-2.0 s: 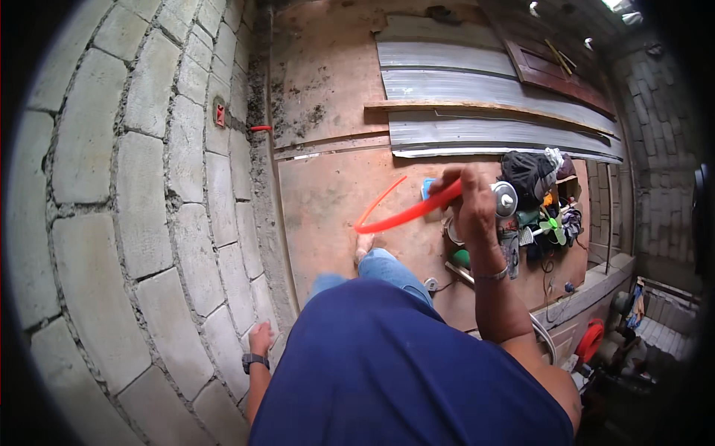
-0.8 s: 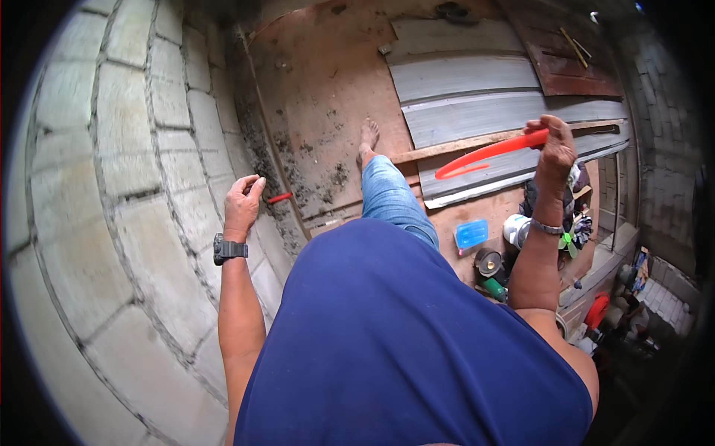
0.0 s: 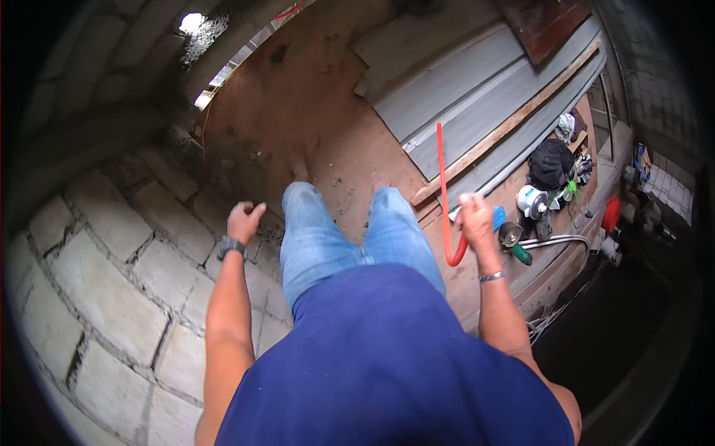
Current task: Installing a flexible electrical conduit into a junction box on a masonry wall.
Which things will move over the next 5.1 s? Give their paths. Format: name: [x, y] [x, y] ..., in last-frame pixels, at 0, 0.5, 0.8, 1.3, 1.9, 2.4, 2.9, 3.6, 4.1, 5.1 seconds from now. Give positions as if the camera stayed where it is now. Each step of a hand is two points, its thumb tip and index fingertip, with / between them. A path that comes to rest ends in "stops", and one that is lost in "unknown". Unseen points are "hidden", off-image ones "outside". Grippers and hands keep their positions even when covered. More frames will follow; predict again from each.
orange flexible conduit: [448, 251] [381, 151] [378, 161] [385, 164] [385, 158] [399, 156] [459, 190] [493, 145] [452, 166] [563, 90]
small metal nail: hidden hidden [324, 81] [324, 81] [303, 101] [277, 129] [300, 116] outside outside outside
left hand: [263, 208]/[251, 208] [309, 106]/[299, 98] [331, 98]/[329, 92] [330, 88]/[327, 84] [321, 93]/[318, 93] [277, 128]/[281, 129] [299, 110]/[307, 121] outside outside unknown
right hand: [456, 198]/[455, 204] [393, 216]/[400, 223] [410, 219]/[417, 230] [415, 220]/[421, 233] [414, 207]/[421, 216] [397, 208]/[403, 215] [504, 194]/[502, 206] [550, 168]/[545, 184] [529, 150]/[521, 164] [600, 131]/[590, 133]

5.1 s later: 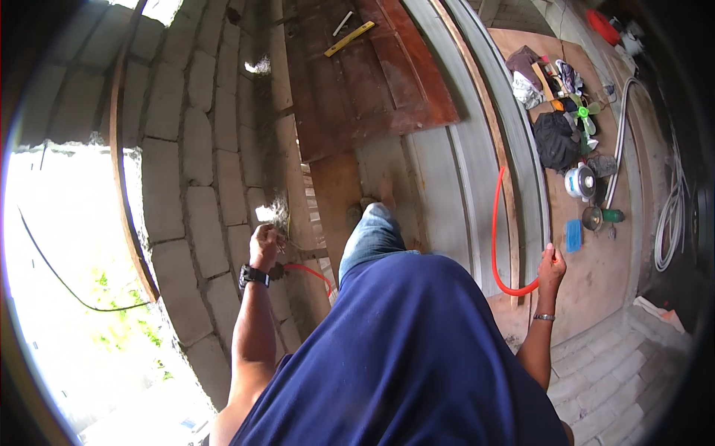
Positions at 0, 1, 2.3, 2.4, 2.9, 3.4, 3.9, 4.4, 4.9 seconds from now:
orange flexible conduit: [496, 273] [443, 78] [425, 76] [428, 84] [501, 225] [439, 42] outside outside outside
small metal nail: [271, 226] [201, 55] [250, 25] [251, 35] [265, 58] hidden hidden hidden hidden
left hand: [274, 229]/[278, 227] [201, 54]/[205, 56] [252, 23]/[251, 28] [251, 33]/[251, 37] [267, 58]/[266, 63] [261, 60]/[262, 64] [234, 62]/[236, 63] outside outside
right hand: [550, 244]/[544, 258] [469, 31]/[475, 44] [444, 62]/[449, 71] [446, 70]/[452, 78] [492, 259]/[496, 273] [470, 4]/[481, 13] outside outside outside

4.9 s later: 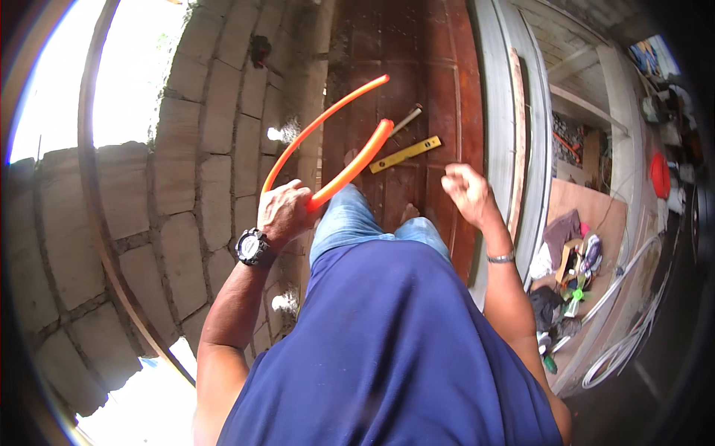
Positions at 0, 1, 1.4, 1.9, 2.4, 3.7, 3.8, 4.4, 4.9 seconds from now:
orange flexible conduit: [269, 182] [268, 178] [265, 163] [324, 141] [336, 124] [387, 95] [391, 96] [413, 106] [407, 111]
left hand: [319, 204]/[306, 206] [291, 156]/[289, 162] [274, 138]/[277, 149] [325, 121]/[330, 131] [334, 110]/[338, 113] [368, 106]/[383, 106] [370, 104]/[385, 104] [381, 115]/[391, 120] [376, 114]/[385, 121]
right hand: [445, 184]/[451, 173] [407, 132]/[410, 139] [371, 74]/[379, 80] [368, 44]/[376, 47] outside unknown

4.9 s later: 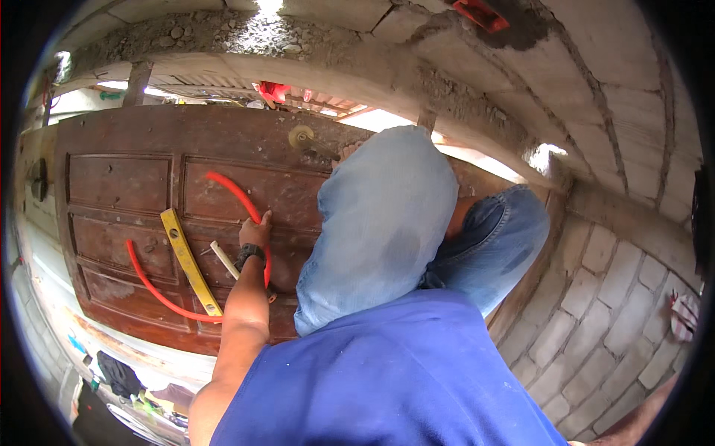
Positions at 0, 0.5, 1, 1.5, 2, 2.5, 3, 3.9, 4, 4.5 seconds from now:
orange flexible conduit: [267, 273] [257, 306] [250, 315] [251, 313] [265, 281] [263, 273] [234, 318] [262, 297] [267, 287] [329, 246]
left hand: [268, 211]/[258, 223] [263, 218]/[253, 229] [262, 218]/[249, 226] [259, 218]/[245, 230] [262, 220]/[249, 233] [262, 222]/[251, 236] [264, 227]/[252, 243] [253, 223]/[249, 238] [258, 218]/[254, 231] [327, 179]/[319, 191]
right hand: [502, 188]/[506, 170] [454, 172]/[456, 159] [449, 146]/[449, 137] [424, 147]/[423, 143] [411, 130]/[412, 131] [430, 131]/[430, 135] [362, 103]/[368, 104] [432, 66]/[440, 56] [444, 55]/[451, 43] [453, 73]/[456, 50]

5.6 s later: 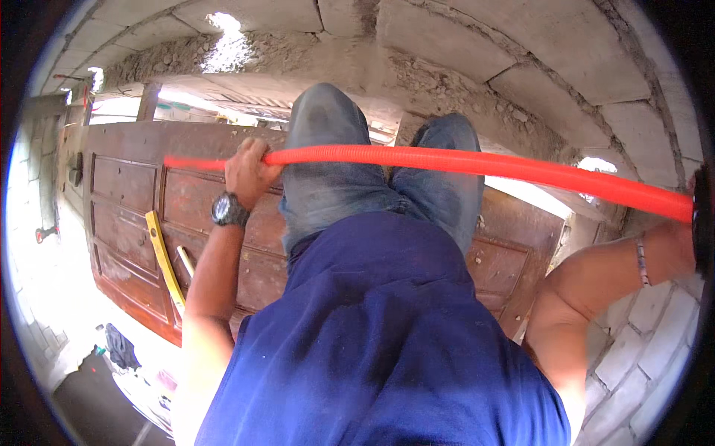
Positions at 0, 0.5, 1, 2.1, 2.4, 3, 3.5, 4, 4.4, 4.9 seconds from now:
orange flexible conduit: [307, 155] [427, 82] [426, 150] [372, 86] [369, 74] [375, 64] [367, 59] [370, 58] [363, 54] [357, 55]
left hand: [285, 155]/[267, 154] [416, 100]/[387, 89] [397, 136]/[378, 119] [375, 6]/outside [377, 3]/outside outside outside outside [376, 5]/[376, 1] [371, 8]/[372, 4]

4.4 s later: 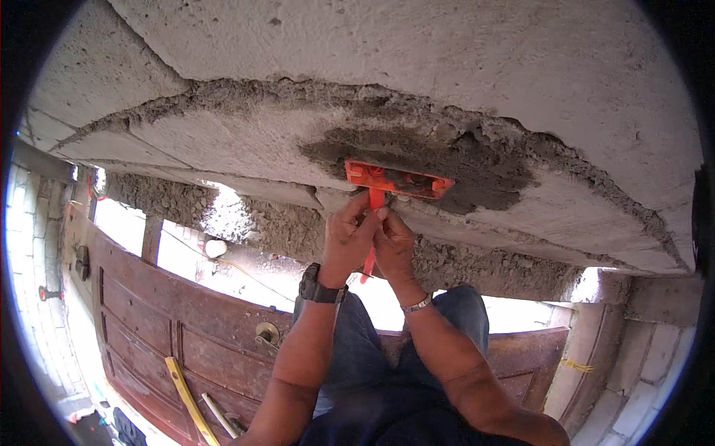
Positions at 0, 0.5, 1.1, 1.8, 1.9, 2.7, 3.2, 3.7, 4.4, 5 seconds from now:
orange flexible conduit: [369, 268] [363, 270] [366, 275] [369, 277] [368, 277] [368, 277] [368, 280] [363, 281] [366, 270] [365, 271]
left hand: [380, 210]/[378, 199] [374, 212]/[374, 199] [374, 218]/[376, 202] [385, 210]/[381, 199] [382, 209]/[377, 197] [378, 208]/[376, 196] [379, 204]/[370, 192] [363, 245]/[356, 236] [376, 233]/[367, 233] [380, 231]/[371, 230]
right hand: [370, 218]/[371, 211] [370, 227]/[374, 215] [368, 238]/[371, 229] [369, 234]/[373, 223] [368, 232]/[371, 220] [372, 228]/[379, 223] [363, 244]/[372, 238] [368, 233]/[375, 229] [377, 265]/[386, 262] [366, 254]/[376, 257]

